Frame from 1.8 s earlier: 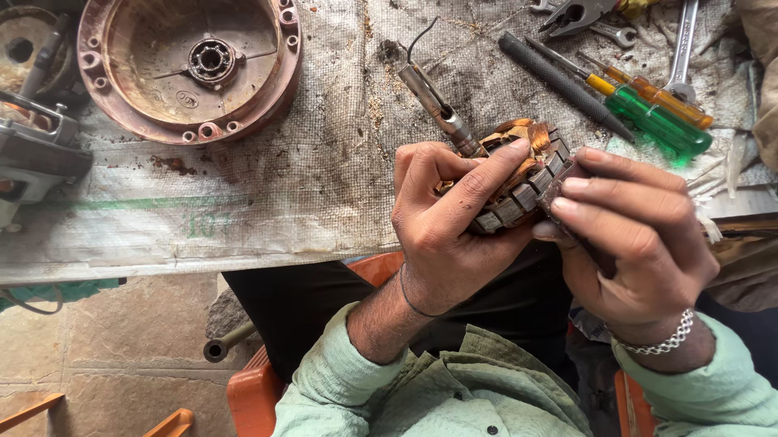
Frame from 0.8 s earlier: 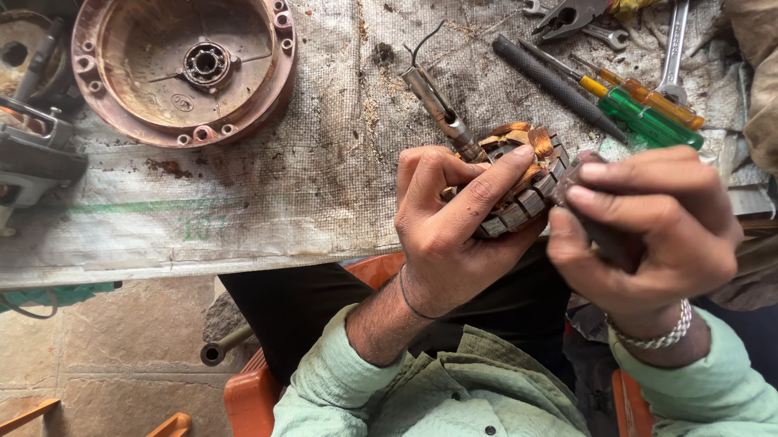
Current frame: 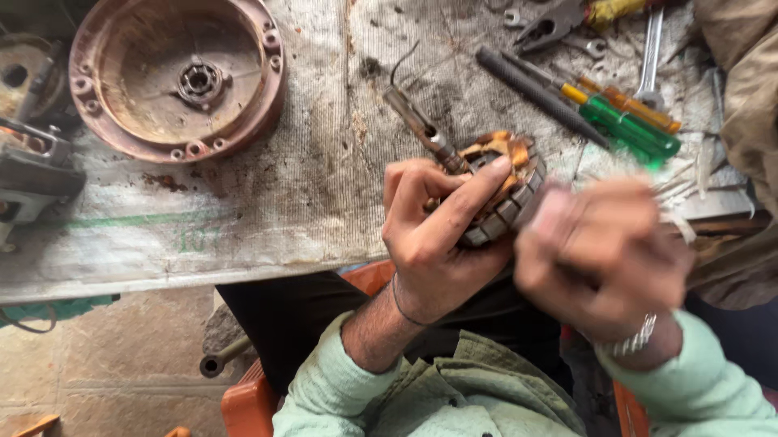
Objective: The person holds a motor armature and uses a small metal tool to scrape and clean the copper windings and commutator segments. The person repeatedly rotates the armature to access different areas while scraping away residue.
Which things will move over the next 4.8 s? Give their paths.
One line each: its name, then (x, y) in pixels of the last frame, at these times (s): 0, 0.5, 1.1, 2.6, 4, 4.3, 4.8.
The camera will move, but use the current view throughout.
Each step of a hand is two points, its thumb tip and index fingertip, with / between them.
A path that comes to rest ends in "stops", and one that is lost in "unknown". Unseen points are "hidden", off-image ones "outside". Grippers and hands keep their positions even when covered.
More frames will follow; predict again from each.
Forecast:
copper-wound motor armature with shaft: (489, 187) (484, 187) (483, 187) (487, 185) (484, 167) (497, 168) (491, 181)
folded dark brown sandpaper: (553, 231) (531, 228) (572, 196) (576, 206) (619, 128) (624, 133) (596, 185)
left hand: (509, 223)/(500, 162) (512, 223)/(500, 165) (513, 211)/(497, 166) (517, 213)/(505, 162) (526, 187)/(474, 130) (531, 193)/(492, 147) (531, 201)/(492, 158)
right hand: (537, 224)/(547, 221) (521, 240)/(533, 234) (541, 199)/(556, 199) (542, 200)/(551, 193) (626, 128)/(634, 74) (612, 123)/(627, 108) (564, 156)/(588, 156)

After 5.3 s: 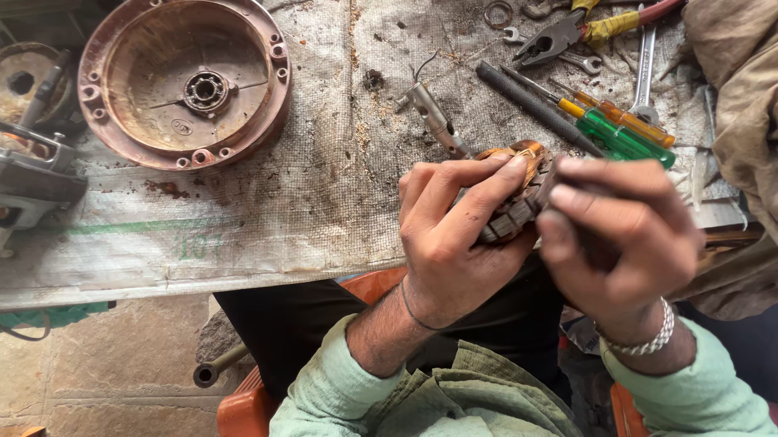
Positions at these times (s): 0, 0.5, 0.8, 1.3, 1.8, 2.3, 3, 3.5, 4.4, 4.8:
folded dark brown sandpaper: (576, 216) (561, 217) (571, 212) (543, 223) (535, 230) (530, 231) (526, 240) (533, 237) (574, 220) (596, 204)
left hand: (527, 211)/(520, 162) (527, 226)/(527, 170) (527, 220)/(528, 171) (525, 237)/(516, 179) (526, 222)/(515, 178) (520, 222)/(509, 179) (516, 231)/(512, 183) (527, 238)/(518, 187) (535, 216)/(525, 175) (536, 215)/(499, 147)
right hand: (543, 217)/(563, 196) (550, 232)/(557, 224) (545, 225)/(551, 211) (541, 232)/(546, 228) (527, 239)/(526, 230) (521, 237)/(522, 227) (507, 252)/(507, 240) (520, 251)/(525, 238) (550, 203)/(557, 190) (567, 178)/(575, 163)

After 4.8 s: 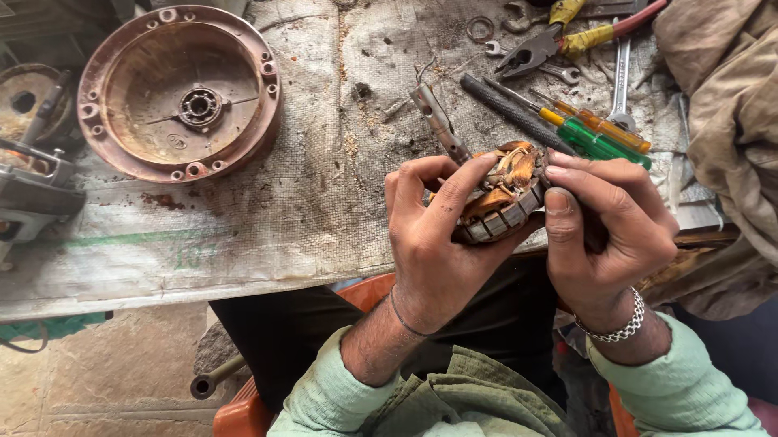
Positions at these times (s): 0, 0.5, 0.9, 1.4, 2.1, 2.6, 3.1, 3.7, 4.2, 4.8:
copper-wound motor armature with shaft: (496, 193) (492, 201) (491, 197) (487, 198) (483, 202) (480, 205) (485, 200) (488, 202) stops
folded dark brown sandpaper: (581, 209) (573, 210) (569, 218) (556, 219) (539, 221) (528, 233) (510, 243) (529, 221) (579, 213) (534, 230)
left hand: (524, 221)/(486, 155) (523, 225)/(486, 164) (512, 223)/(492, 163) (512, 225)/(499, 166) (508, 229)/(491, 174) (499, 236)/(490, 179) (498, 224)/(495, 175) (507, 231)/(499, 179) (521, 229)/(508, 186) (518, 240)/(515, 188)
right hand: (552, 184)/(560, 169) (546, 187)/(553, 172) (527, 220)/(535, 200) (532, 221)/(537, 206) (535, 225)/(536, 208) (521, 230)/(526, 235) (494, 259)/(496, 251) (525, 229)/(533, 229) (551, 197)/(554, 190) (532, 239)/(534, 227)

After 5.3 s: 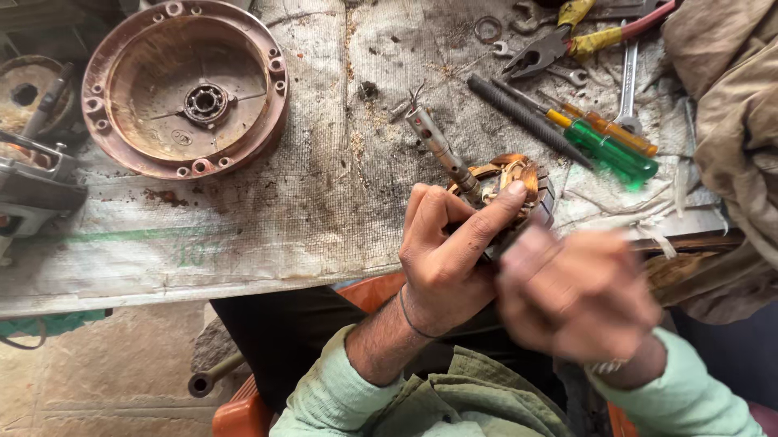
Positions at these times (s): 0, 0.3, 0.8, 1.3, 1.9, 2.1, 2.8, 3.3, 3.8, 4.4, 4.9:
copper-wound motor armature with shaft: (501, 204) (499, 203) (498, 203) (498, 204) (502, 201) (500, 199) (497, 185) (489, 199) stops
folded dark brown sandpaper: (520, 243) (520, 247) (525, 234) (557, 232) (590, 207) (584, 203) (581, 187) (567, 203) (563, 196) (557, 185) (555, 202)
left hand: (519, 236)/(518, 184) (512, 233)/(518, 181) (509, 234)/(511, 182) (516, 242)/(514, 190) (544, 232)/(508, 167) (542, 226)/(504, 157) (533, 211)/(474, 166) (531, 216)/(482, 174) (523, 215)/(476, 162) (518, 210)/(475, 164) (515, 213)/(478, 172)
right hand: (516, 262)/(518, 253) (511, 254)/(514, 249) (516, 250)/(519, 242) (527, 232)/(532, 218) (572, 193)/(581, 180) (559, 190)/(571, 178) (557, 169)/(568, 152) (555, 200)/(557, 172) (552, 203)/(553, 181) (549, 175)/(546, 159) (549, 192)/(546, 173)

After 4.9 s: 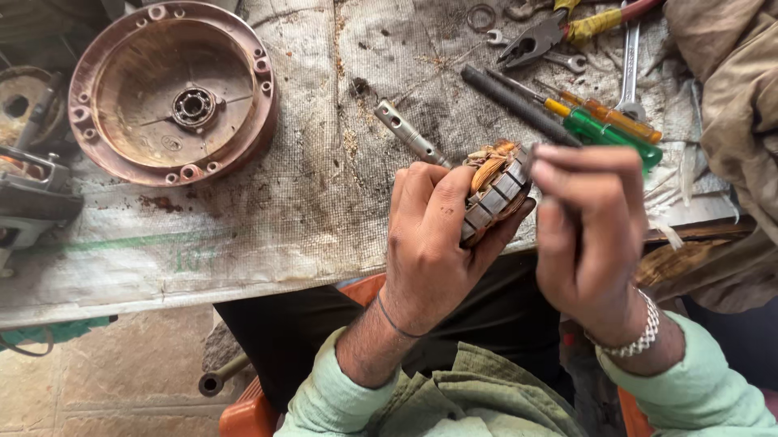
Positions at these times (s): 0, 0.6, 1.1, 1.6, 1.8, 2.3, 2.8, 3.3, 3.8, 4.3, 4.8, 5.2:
folded dark brown sandpaper: (557, 194) (561, 177) (555, 187) (549, 185) (547, 183) (544, 205) (535, 203) (537, 192) (525, 201) (517, 217) (498, 229) (562, 185)
left hand: (516, 206)/(476, 165) (518, 207)/(480, 163) (512, 207)/(477, 158) (510, 214)/(479, 161) (510, 217)/(482, 162) (505, 218)/(480, 163) (501, 224)/(482, 166) (504, 221)/(483, 169) (494, 219)/(478, 165) (492, 220)/(477, 164) (503, 205)/(472, 163) (516, 209)/(482, 165)
right hand: (550, 184)/(547, 165) (550, 178)/(544, 163) (532, 203)/(533, 189) (515, 215)/(514, 205) (534, 207)/(528, 195) (508, 222)/(514, 215) (524, 222)/(523, 212) (516, 221)/(519, 208) (515, 215)/(516, 208) (500, 225)/(506, 233) (482, 249)/(481, 247) (544, 194)/(550, 181)

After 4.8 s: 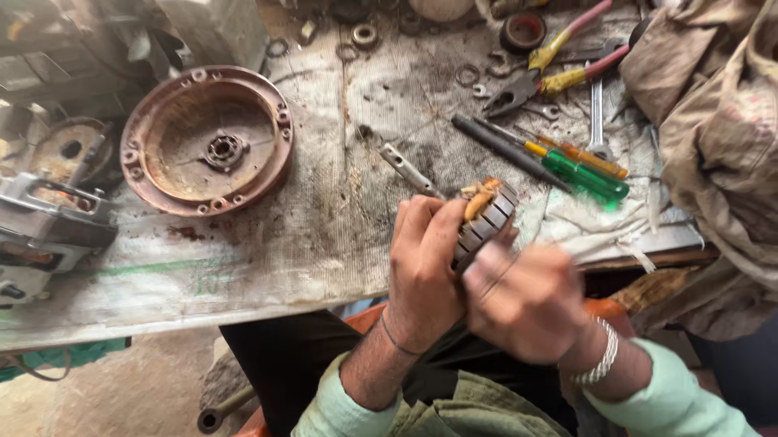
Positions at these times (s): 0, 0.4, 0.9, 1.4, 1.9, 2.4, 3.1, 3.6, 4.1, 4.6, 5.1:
copper-wound motor armature with shaft: (477, 221) (483, 220) (486, 223) (488, 222) (484, 222) (480, 223) (479, 221) (475, 210) (466, 200) (469, 198) (468, 209)
folded dark brown sandpaper: (492, 257) (548, 216) (507, 244) (509, 255) (515, 249) (511, 255) (510, 245) (512, 231) (507, 228) (511, 226) (509, 236)
left hand: (496, 235)/(465, 197) (508, 238)/(474, 199) (494, 249)/(476, 201) (502, 252)/(486, 202) (498, 256)/(488, 211) (499, 256)/(485, 209) (494, 251)/(480, 208) (489, 236)/(479, 189) (484, 217)/(472, 180) (491, 219)/(476, 183) (489, 225)/(477, 195)
right hand: (478, 277)/(477, 274) (533, 225)/(536, 213) (499, 258)/(506, 248) (511, 270)/(506, 253) (507, 261)/(507, 245) (502, 269)/(501, 254) (500, 252)/(502, 237) (499, 228)/(500, 215) (490, 223)/(492, 212) (493, 220)/(498, 206) (490, 236)/(497, 223)

